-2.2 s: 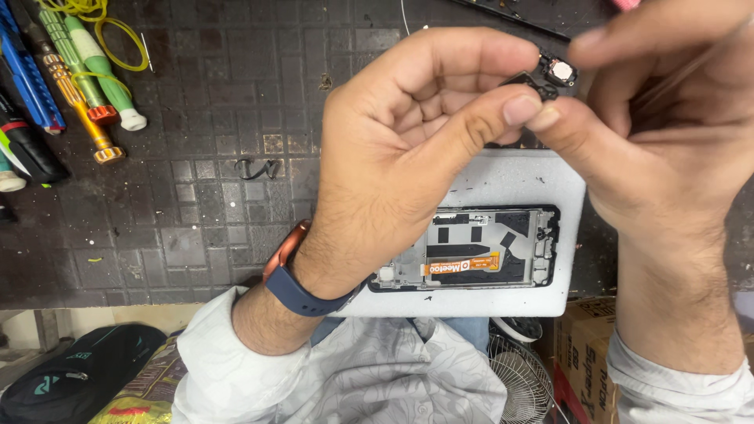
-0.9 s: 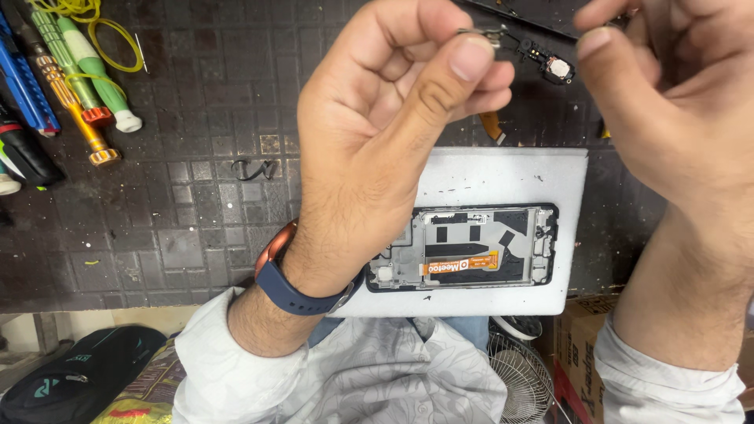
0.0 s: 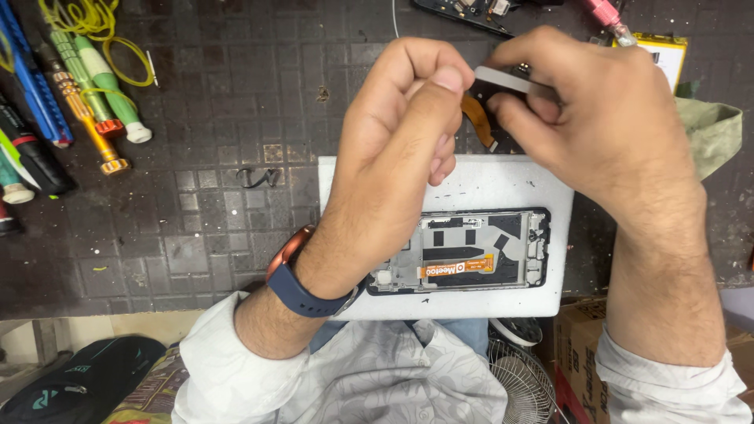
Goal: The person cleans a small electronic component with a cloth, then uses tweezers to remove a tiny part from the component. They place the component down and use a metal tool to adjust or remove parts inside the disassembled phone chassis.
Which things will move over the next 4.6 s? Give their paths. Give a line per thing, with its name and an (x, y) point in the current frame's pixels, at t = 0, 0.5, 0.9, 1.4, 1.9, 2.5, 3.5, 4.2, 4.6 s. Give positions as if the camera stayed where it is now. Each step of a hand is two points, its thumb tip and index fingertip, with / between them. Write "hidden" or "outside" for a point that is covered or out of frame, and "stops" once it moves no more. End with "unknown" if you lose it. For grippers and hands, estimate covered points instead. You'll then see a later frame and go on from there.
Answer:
small charging port circuit board: hidden hidden (432, 144) (419, 141) (428, 145) (427, 155) (450, 143) (507, 77) (528, 104)
metal tweezers: (518, 84) (529, 79) (641, 43) (657, 29) (611, 52) (613, 68) (564, 85) (581, 70) (582, 85)
tiny black rubber piece: hidden hidden hidden (528, 98) (528, 98) (533, 111) (545, 136) hidden hidden
left hand: (448, 75)/(463, 94) (468, 91)/(486, 101) (533, 139)/(527, 112) (508, 126)/(508, 102) (514, 119)/(505, 90) (510, 138)/(511, 105) (519, 141)/(516, 130) (498, 102)/(510, 44) (519, 126)/(530, 88)
right hand: (506, 102)/(511, 65) (509, 102)/(519, 82) (577, 110)/(566, 99) (594, 88)/(580, 79) (535, 104)/(550, 98) (531, 125)/(539, 112) (561, 125)/(554, 139) (548, 87)/(564, 101) (547, 82)/(573, 96)

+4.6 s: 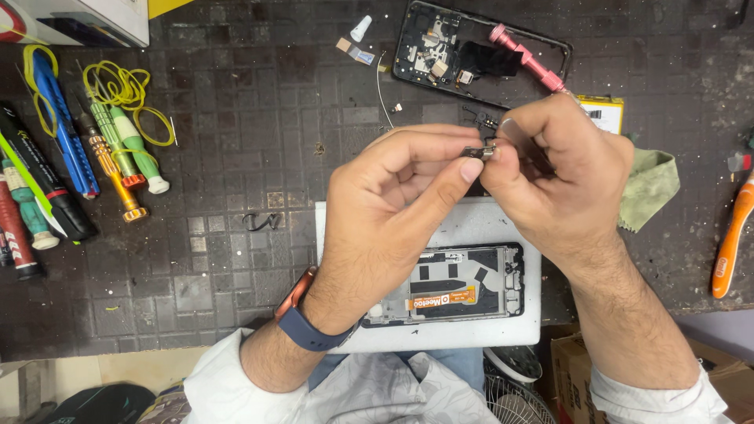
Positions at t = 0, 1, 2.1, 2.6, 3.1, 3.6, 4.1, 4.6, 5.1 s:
small charging port circuit board: (476, 154) (471, 147) (480, 141) (476, 185) (462, 165) (465, 169) (484, 192) (487, 219) (489, 220)
metal tweezers: (518, 139) (522, 139) (541, 137) (546, 158) (536, 149) (547, 161) (584, 194) (599, 218) (594, 220)
left hand: (465, 172)/(472, 144) (465, 170)/(466, 143) (463, 166)/(469, 145) (461, 172)/(477, 135) (469, 169)/(466, 144) (464, 175)/(462, 146) (473, 213)/(472, 160) (487, 232)/(488, 192) (492, 241)/(491, 201)
right hand: (492, 137)/(514, 147) (495, 136)/(513, 142) (496, 139)/(507, 134) (500, 150)/(514, 134) (496, 153)/(513, 142) (495, 177)/(517, 137) (502, 206)/(536, 153) (511, 235)/(544, 176) (514, 238)/(543, 181)

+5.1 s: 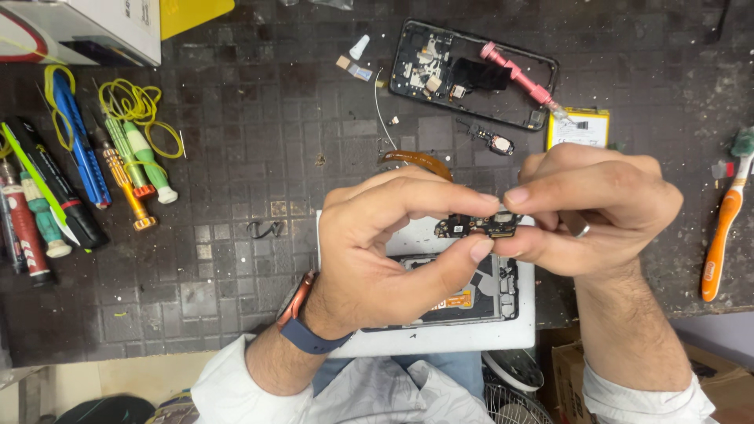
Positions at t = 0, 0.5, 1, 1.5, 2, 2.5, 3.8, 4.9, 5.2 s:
small charging port circuit board: (477, 225) (478, 228) (462, 213) (474, 204) (476, 192) (472, 194) (470, 201) (456, 168) (365, 188)
metal tweezers: (575, 223) (573, 234) (548, 223) (559, 216) (561, 212) (559, 216) (558, 187) hidden hidden
left hand: (480, 244)/(477, 207) (490, 259)/(485, 208) (477, 228)/(474, 199) (481, 226)/(478, 193) (476, 221)/(473, 181) (474, 220)/(471, 183) (470, 216)/(459, 201) (448, 183)/(440, 168) (365, 197)/(360, 180)
right hand: (502, 242)/(527, 187) (504, 250)/(526, 201) (487, 234)/(510, 191) (498, 205)/(523, 183) (493, 194)/(529, 174) (492, 191)/(527, 177) (541, 190)/(555, 140) (623, 69)/(582, 102) (614, 82)/(574, 101)

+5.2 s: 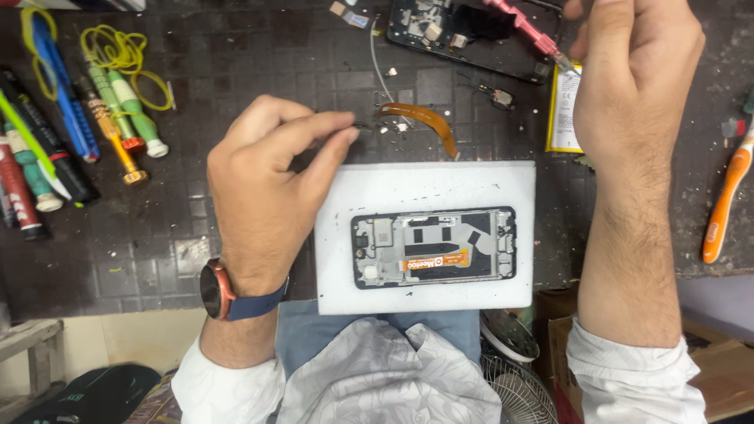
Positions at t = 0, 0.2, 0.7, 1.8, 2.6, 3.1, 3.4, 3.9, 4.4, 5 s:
small black speaker module: (496, 95) (496, 95) (496, 95) (496, 95) (496, 95) (496, 95) (496, 95) (496, 95) (495, 93) (570, 51)
small charging port circuit board: (351, 125) (329, 133) (332, 144) (325, 131) stops
metal tweezers: hidden hidden (631, 27) hidden hidden hidden hidden (665, 81) (517, 70) (586, 44)
green cleaning cloth: (604, 145) (604, 145) (604, 145) (604, 145) (707, 111) (719, 118) stops
yellow-edged phone battery: (567, 108) (567, 108) (567, 108) (567, 108) (567, 108) (590, 91) (660, 88) (670, 88) stops
left hand: (350, 132)/(344, 112) (326, 139)/(319, 119) (327, 152)/(323, 136) (324, 162)/(319, 152) (342, 181)/(338, 175) (323, 172)/(317, 168) (250, 149)/(242, 152) (86, 180)/(130, 177) (46, 206)/(123, 191) (91, 177)/(154, 186)
right hand: (622, 6)/(578, 33) (611, 20)/(585, 32) (712, 5)/(669, 31) (627, 36)/(648, 6) (680, 154)/(709, 142) (576, 125)/(633, 88) (645, 135)/(678, 115) (621, 122)/(642, 109) (487, 107)/(507, 62) (596, 54)/(592, 54)

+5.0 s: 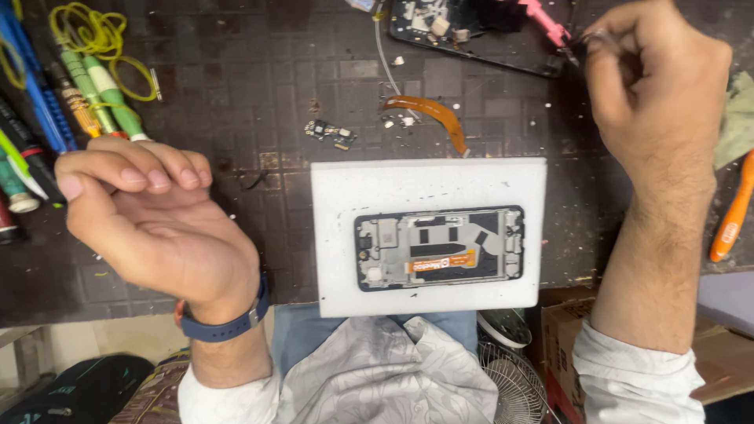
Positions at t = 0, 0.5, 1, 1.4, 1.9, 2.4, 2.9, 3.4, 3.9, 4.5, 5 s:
metal tweezers: (606, 39) (616, 26) (626, 12) (613, 32) hidden hidden hidden hidden hidden (552, 40) (637, 36)
pink screwdriver: (543, 18) (543, 18) (543, 18) (542, 15) outside (609, 9) (595, 13) hidden hidden hidden hidden
orange flex ribbon cable: (431, 110) (431, 110) (431, 110) (435, 110) (441, 90) hidden hidden hidden (364, 12) (322, 20) (309, 50)
thin white antenna cable: (383, 59) (383, 59) (383, 59) (379, 59) (374, 58) (368, 58) (361, 54) stops
left hand: (75, 192)/(147, 197) (119, 171)/(188, 188) (337, 154)/(334, 149) (410, 124)/(400, 82) (421, 117)/(402, 77) (380, 59)/(360, 54) (344, 33)/(324, 37) (312, 13)/(289, 14) (322, 23)/(311, 16) (317, 49)/(300, 22) (327, 50)/(300, 29)
right hand: (616, 50)/(611, 50) (649, 40)/(638, 45) (591, 51)/(606, 37) (573, 51)/(594, 54) (652, 30)/(654, 34) (628, 35)/(643, 57) (626, 40)/(628, 44) (713, 66)/(702, 26) (646, 41)/(654, 37) (550, 69)/(562, 57) (603, 47)/(607, 40)

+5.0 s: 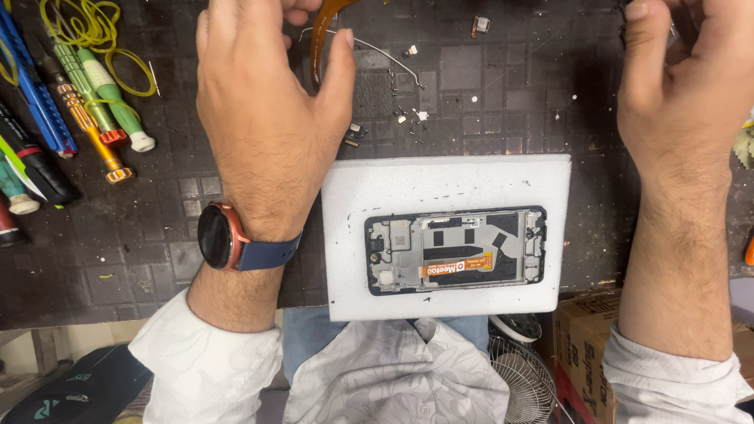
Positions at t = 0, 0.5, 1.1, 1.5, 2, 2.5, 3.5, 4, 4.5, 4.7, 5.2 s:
metal tweezers: (680, 26) (659, 24) hidden hidden hidden hidden (613, 26) (655, 45) (616, 75) (623, 72) hidden
black phone housing with motherboard: (505, 9) (506, 9) (490, 21) stops
left hand: (337, 41)/(307, 18) (348, 48)/(315, 20) (354, 56)/(325, 24) (359, 53)/(327, 22) (359, 50)/(327, 22) (363, 51)/(329, 24) (488, 137)/(499, 46) (481, 121)/(457, 22) (472, 121)/(442, 26) stops
right hand: (639, 38)/(645, 30) (624, 38)/(625, 27) (682, 19)/(649, 38) (690, 23)/(656, 62) (662, 25)/(644, 18) (668, 22)/(640, 27) (613, 46)/(604, 34) (619, 53)/(612, 41) (612, 59)/(606, 47) (611, 60)/(605, 48) (653, 54)/(652, 39)

